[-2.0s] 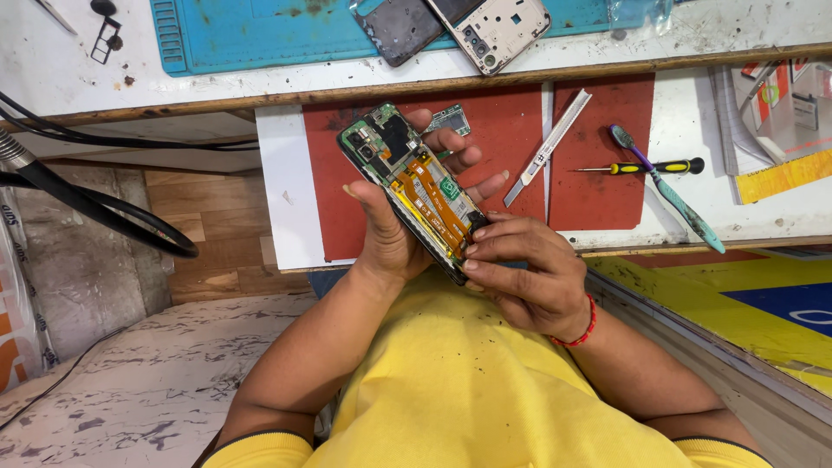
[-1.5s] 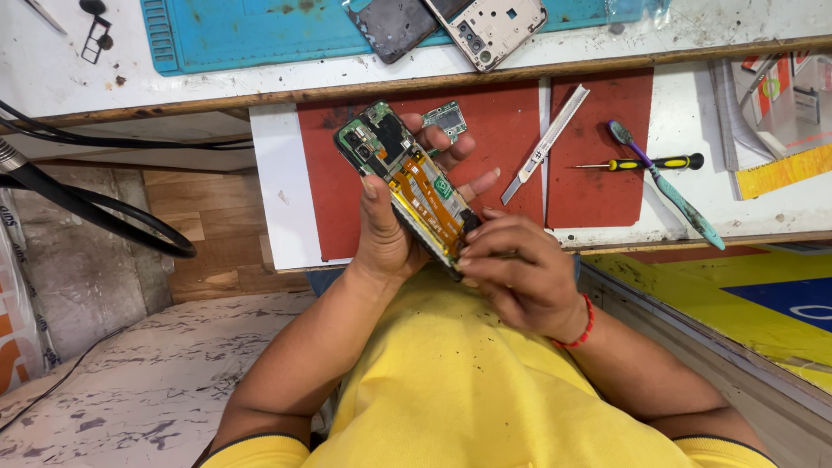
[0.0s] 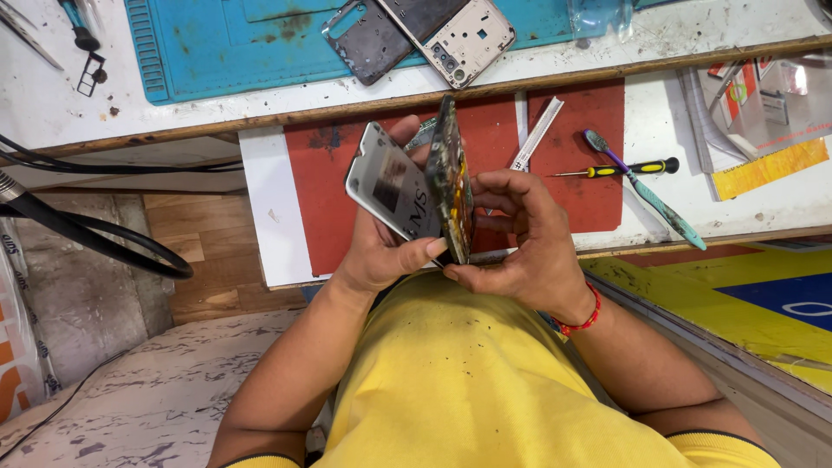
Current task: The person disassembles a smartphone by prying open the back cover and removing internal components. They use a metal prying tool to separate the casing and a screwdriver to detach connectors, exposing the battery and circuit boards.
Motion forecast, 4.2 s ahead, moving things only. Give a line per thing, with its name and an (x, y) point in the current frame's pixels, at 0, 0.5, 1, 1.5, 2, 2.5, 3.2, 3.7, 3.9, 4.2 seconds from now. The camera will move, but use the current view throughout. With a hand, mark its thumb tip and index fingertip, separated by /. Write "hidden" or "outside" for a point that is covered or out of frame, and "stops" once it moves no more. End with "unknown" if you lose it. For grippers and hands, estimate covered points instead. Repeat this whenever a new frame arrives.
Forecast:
opened phone body with battery and orange flex cables: (450, 182) (418, 187) (404, 187) (407, 187) (399, 201) (417, 199) (423, 197) (456, 213) (484, 260) (466, 270)
phone display panel with silver backing: (393, 189) (366, 194) (355, 203) (356, 194) (332, 193) (357, 185) (371, 184) (416, 188) (470, 229) hidden
left hand: (438, 245)/(409, 125) (426, 246)/(424, 149) (416, 239)/(418, 147) (426, 239)/(411, 147) (385, 244)/(439, 154) (396, 239)/(455, 157) (411, 227)/(444, 159) (432, 225)/(480, 186) (479, 248)/(518, 228) (453, 203)/(511, 233)
right hand: (450, 273)/(479, 179) (456, 274)/(467, 217) (478, 270)/(480, 263) (466, 268)/(469, 257) (461, 293)/(470, 274) (446, 301)/(440, 300) (460, 293)/(451, 283) (472, 315)/(476, 239) (489, 302)/(464, 182) (490, 316)/(455, 187)

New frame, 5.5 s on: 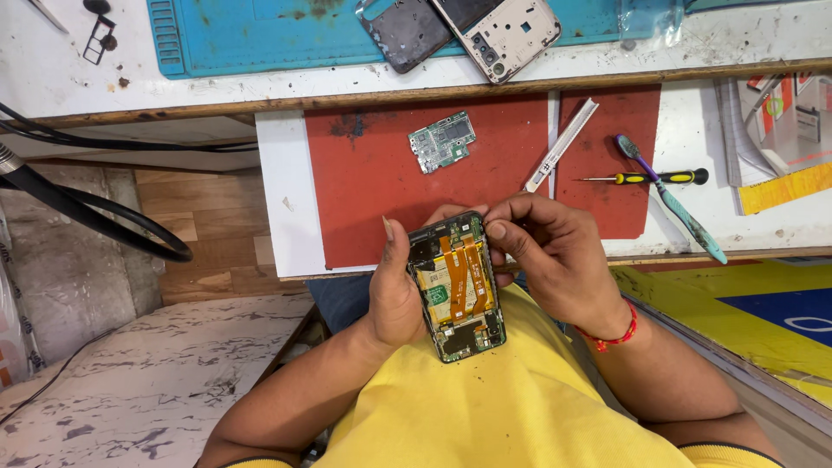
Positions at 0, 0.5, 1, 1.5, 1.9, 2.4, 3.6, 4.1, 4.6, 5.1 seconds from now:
opened phone body with battery and orange flex cables: (455, 286) (458, 285) (456, 282) (454, 277) (454, 280) (453, 286) (462, 292) (464, 294) (462, 295) (403, 284)
silver utility knife: (558, 151) (558, 151) (558, 151) (558, 151) (558, 151) (587, 169) (607, 240) (579, 275) (626, 254) (550, 256)
purple and teal toothbrush: (670, 199) (670, 199) (662, 139) (671, 165) stops
left hand: (381, 213)/(481, 214) (384, 218)/(488, 212) (386, 206)/(490, 206) (385, 201)/(475, 194) (389, 201)/(476, 199) (385, 207)/(472, 202) (394, 215)/(480, 212) stops
right hand: (494, 228)/(486, 226) (508, 226)/(504, 220) (635, 191)/(645, 166) (658, 187)/(673, 172) (612, 182)/(599, 154) (595, 200)/(598, 181) (518, 231)/(539, 220) (502, 232)/(526, 234) (551, 230)/(574, 222) (575, 207)/(598, 210)

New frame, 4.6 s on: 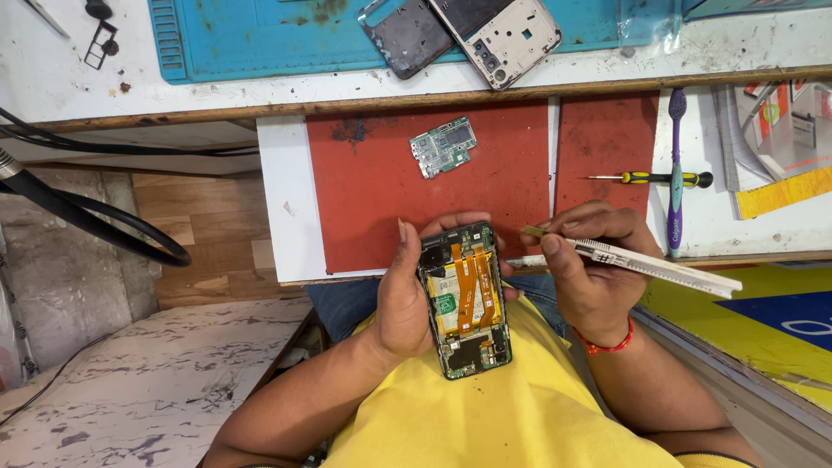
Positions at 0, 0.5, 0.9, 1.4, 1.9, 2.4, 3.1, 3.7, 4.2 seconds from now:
opened phone body with battery and orange flex cables: (464, 300) (406, 289) (345, 278) (393, 274) (396, 271) (412, 302) (428, 297) stops
silver utility knife: (632, 261) (640, 239) (584, 225) (534, 249) (509, 273) (540, 256) (540, 287) (541, 230) (545, 233)
right hand: (552, 235)/(575, 227) (575, 212)/(598, 215) (508, 223)/(530, 212) (436, 214)/(464, 211) (430, 216)/(454, 221) (465, 253)/(484, 243) (464, 246)/(487, 251) (481, 245)/(499, 232) (489, 249)/(503, 233)

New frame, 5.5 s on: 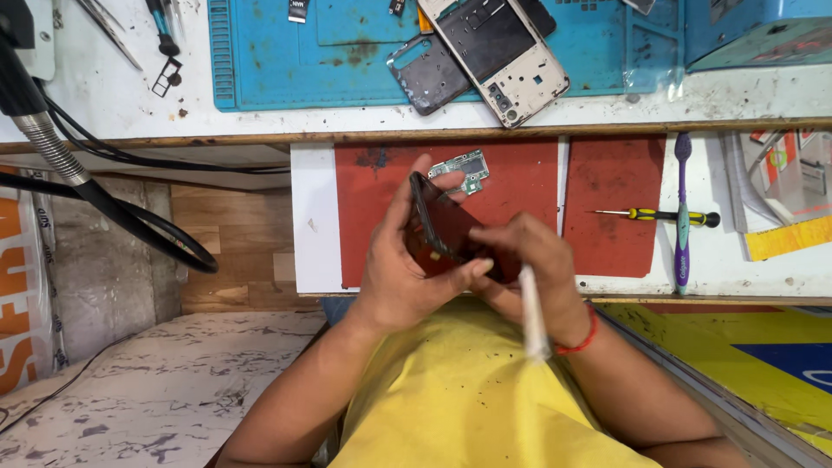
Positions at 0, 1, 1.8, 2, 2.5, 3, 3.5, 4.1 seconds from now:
opened phone body with battery and orange flex cables: (445, 231) (466, 237) (482, 216) (483, 209) (500, 200) (541, 201) (562, 216) (562, 223)
phone display panel with silver backing: (458, 231) (473, 237) (536, 237) (533, 230) (565, 182) (581, 155) (574, 165) (569, 168)
silver utility knife: (533, 309) (517, 269) (612, 258) (609, 255) (590, 217) (732, 253) (721, 303) (680, 327)
left hand: (482, 270)/(426, 160) (470, 298)/(481, 185) (492, 287)/(489, 164) (496, 286)/(492, 162) (528, 251)/(504, 131) (584, 233)/(518, 138) (607, 239)/(539, 163) (607, 243)/(537, 180)
right hand: (466, 276)/(477, 221) (474, 289)/(488, 214) (533, 261)/(533, 238) (536, 262)/(532, 237) (539, 225)/(531, 201) (695, 234)/(650, 214) (666, 247)/(712, 251) (630, 243)/(674, 264)

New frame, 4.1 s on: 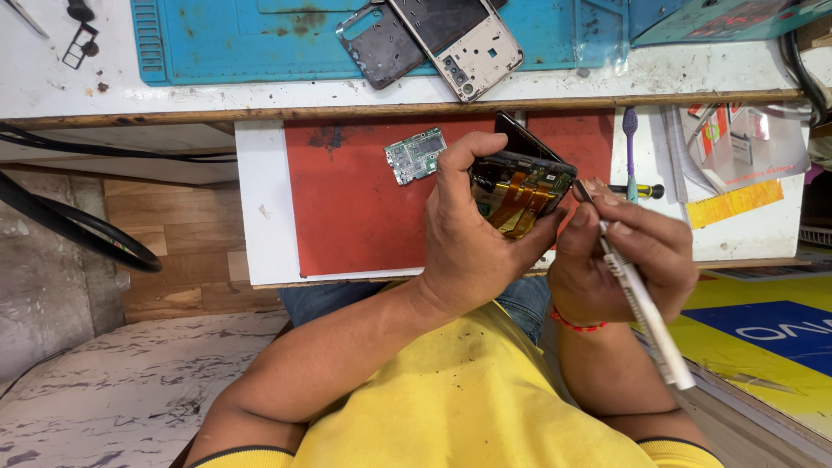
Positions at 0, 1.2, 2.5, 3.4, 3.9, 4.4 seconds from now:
silver utility knife: (634, 289) (612, 287) (615, 281) (612, 280) (612, 280) (658, 254)
left hand: (565, 212)/(496, 150) (572, 211)/(492, 160) (570, 209)/(507, 159) stops
right hand: (587, 211)/(627, 229) (578, 220)/(610, 239) (583, 215)/(612, 235) (581, 214)/(608, 234) (586, 214)/(613, 234) (599, 196)/(636, 213)

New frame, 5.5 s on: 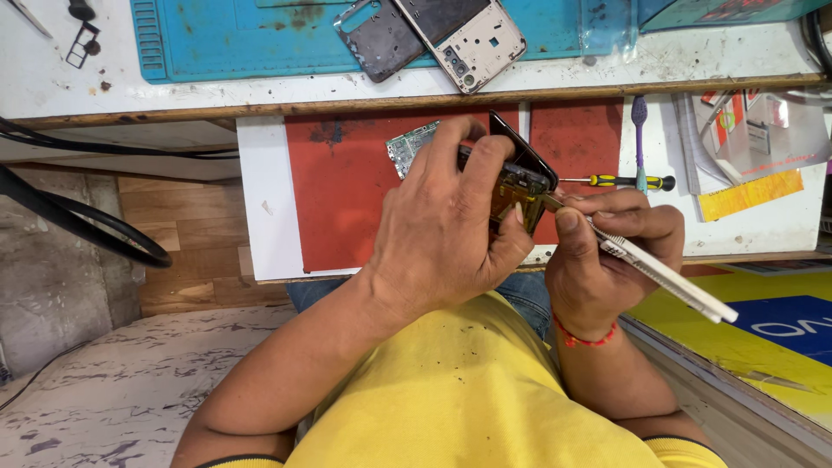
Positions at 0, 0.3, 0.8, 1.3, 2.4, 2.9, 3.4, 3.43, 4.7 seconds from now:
opened phone body with battery and orange flex cables: (516, 192) (524, 190) (536, 189) (524, 200) (513, 194) (521, 231) (520, 229) (521, 228) (519, 249)
phone display panel with silver backing: (523, 146) (530, 133) (542, 127) (523, 135) (519, 147) (523, 156) (530, 160) (530, 159) (509, 152)
silver utility knife: (643, 261) (624, 272) (619, 283) (646, 230) (576, 307) (650, 261) (598, 298) (609, 297) (554, 303)
left hand: (516, 214)/(502, 143) (536, 204)/(504, 136) (558, 196)/(516, 138) (541, 202)/(501, 141) (530, 193)/(502, 163) (531, 206)/(501, 186) (545, 245)/(506, 173) (544, 243)/(507, 172) (551, 249)/(513, 185)
right hand: (572, 211)/(611, 223) (569, 214)/(606, 225) (581, 210)/(612, 226) (581, 199)/(612, 202) (528, 216)/(559, 199) (548, 207)/(557, 176) (562, 182)/(568, 174) (561, 183)/(569, 175) (527, 201)/(552, 200)

